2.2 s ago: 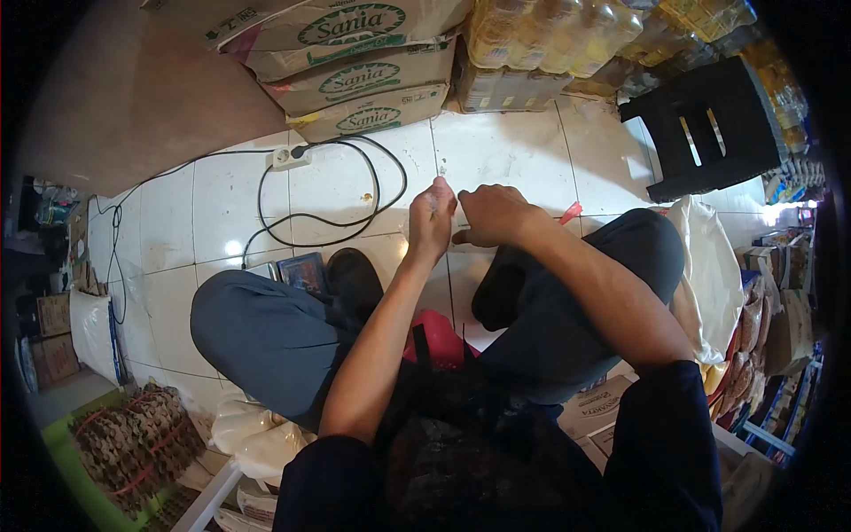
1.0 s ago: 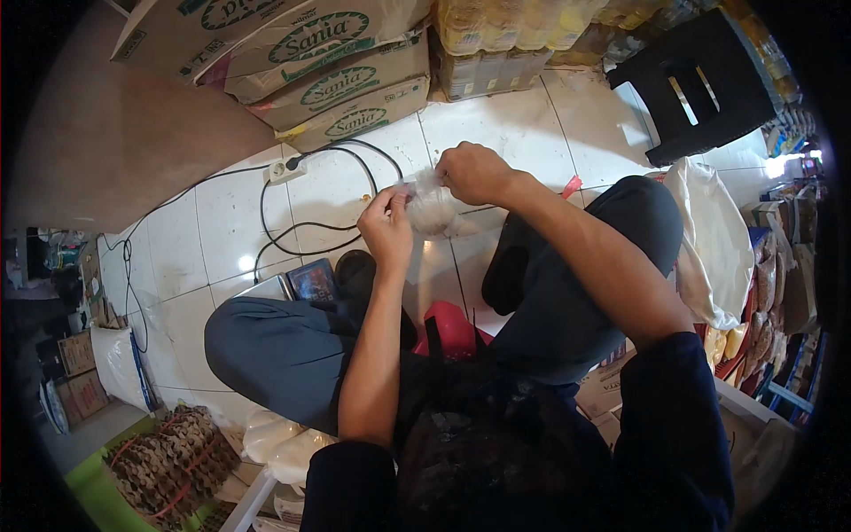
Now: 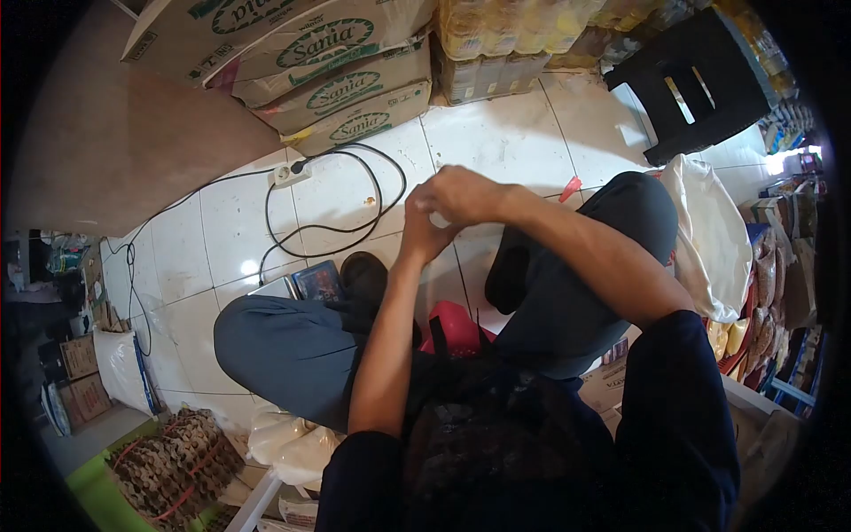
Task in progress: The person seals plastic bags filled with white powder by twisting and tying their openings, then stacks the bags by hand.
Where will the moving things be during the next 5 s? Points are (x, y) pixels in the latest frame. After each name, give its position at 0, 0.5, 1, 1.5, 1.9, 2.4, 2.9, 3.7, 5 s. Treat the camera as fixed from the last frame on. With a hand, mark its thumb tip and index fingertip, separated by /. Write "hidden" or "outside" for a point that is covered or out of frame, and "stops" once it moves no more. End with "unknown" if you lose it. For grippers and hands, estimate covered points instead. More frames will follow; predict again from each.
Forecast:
clear plastic bag of white powder: (436, 219) (442, 238) (425, 228) (416, 230) stops
left hand: (453, 218)/(444, 192) (386, 188)/(409, 207) (349, 206)/(370, 212) (352, 213)/(372, 216) (354, 214)/(377, 217) (355, 213)/(378, 216) (356, 217)/(379, 218) stops
right hand: (426, 206)/(431, 204) (417, 183)/(417, 165) (470, 263)/(461, 247) (458, 258)/(453, 247) (467, 257)/(463, 252) (463, 259)/(461, 254) (454, 258)/(443, 231) (454, 250)/(460, 246) (461, 250)/(462, 241)

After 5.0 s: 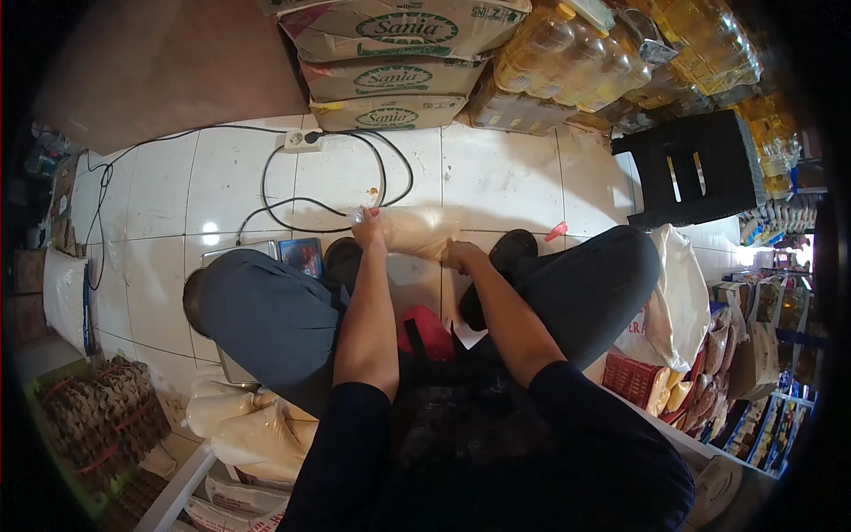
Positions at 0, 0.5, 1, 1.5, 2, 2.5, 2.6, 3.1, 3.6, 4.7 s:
right hand: (452, 261)/(452, 253) (441, 245)/(439, 215) (423, 250)/(427, 234) (412, 257)/(410, 245) (398, 251)/(400, 244) (402, 254)/(405, 248) (407, 260)/(408, 250) (398, 261)/(391, 242) (398, 262)/(388, 245) (421, 260)/(419, 245)

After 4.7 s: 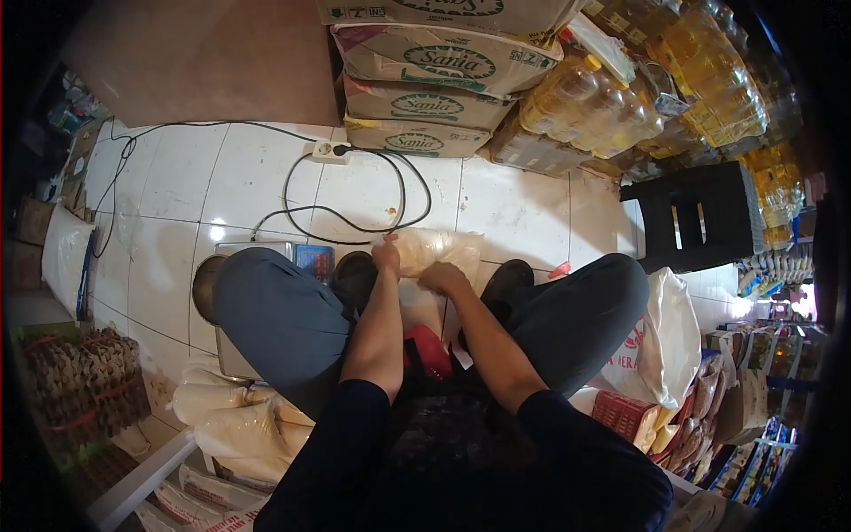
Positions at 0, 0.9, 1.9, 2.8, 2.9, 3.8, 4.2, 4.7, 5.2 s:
right hand: (431, 282)/(430, 268) (405, 275)/(393, 257) (451, 244)/(453, 241) (431, 272)/(438, 240) (434, 276)/(438, 250) (429, 271)/(428, 259) (415, 277)/(409, 255) (404, 281)/(398, 272) (410, 274)/(406, 269)

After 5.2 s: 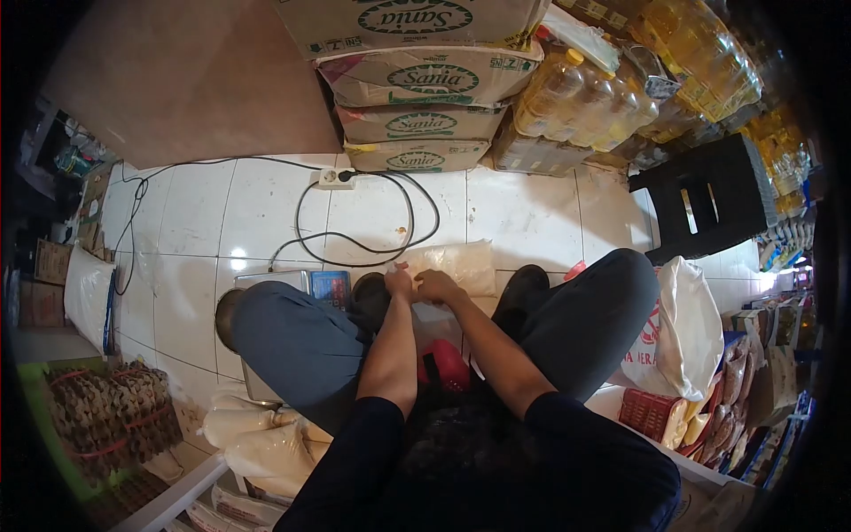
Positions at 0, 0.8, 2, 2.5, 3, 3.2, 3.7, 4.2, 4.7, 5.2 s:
right hand: (422, 290)/(419, 286) (457, 294)/(460, 302) (456, 294)/(473, 270) (453, 298)/(464, 284) (454, 295)/(456, 273) (450, 296)/(452, 276) (446, 294)/(445, 276) (432, 303)/(431, 276) (423, 300)/(424, 292) (417, 294)/(412, 283)

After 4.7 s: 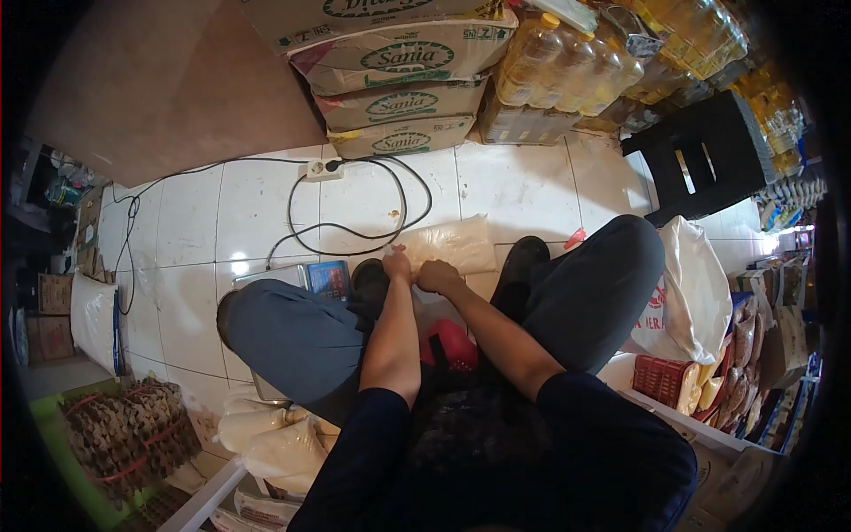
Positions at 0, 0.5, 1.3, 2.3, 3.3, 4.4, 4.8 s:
right hand: (422, 282)/(423, 273) (415, 276)/(410, 266) (433, 269)/(426, 244) (457, 270)/(457, 240) (467, 273)/(475, 244) (451, 285)/(466, 264) (452, 268)/(457, 249)

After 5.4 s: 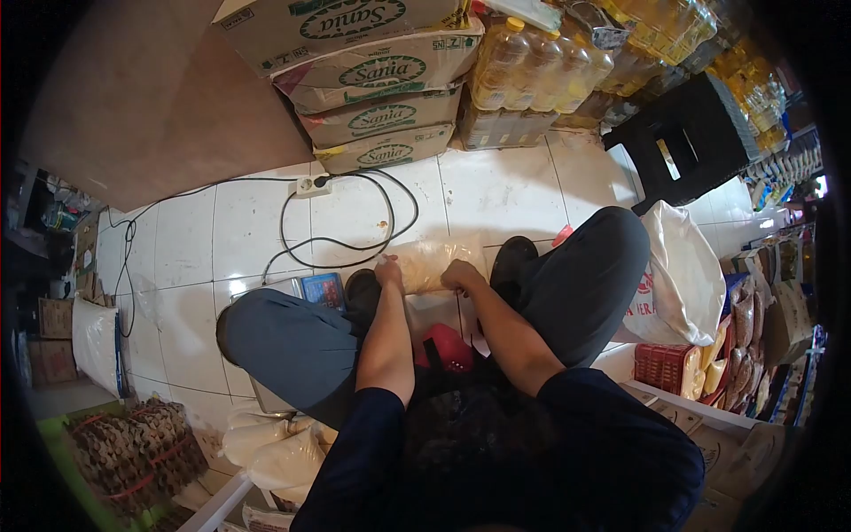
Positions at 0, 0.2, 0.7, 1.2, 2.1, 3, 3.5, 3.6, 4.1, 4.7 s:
right hand: (450, 280)/(450, 277) (452, 263)/(459, 250) (434, 285)/(442, 279) (424, 287)/(438, 259) (425, 287)/(462, 257) (428, 288)/(455, 262) (443, 280)/(457, 251) (444, 282)/(462, 255) (442, 285)/(448, 253) (435, 284)/(449, 264)

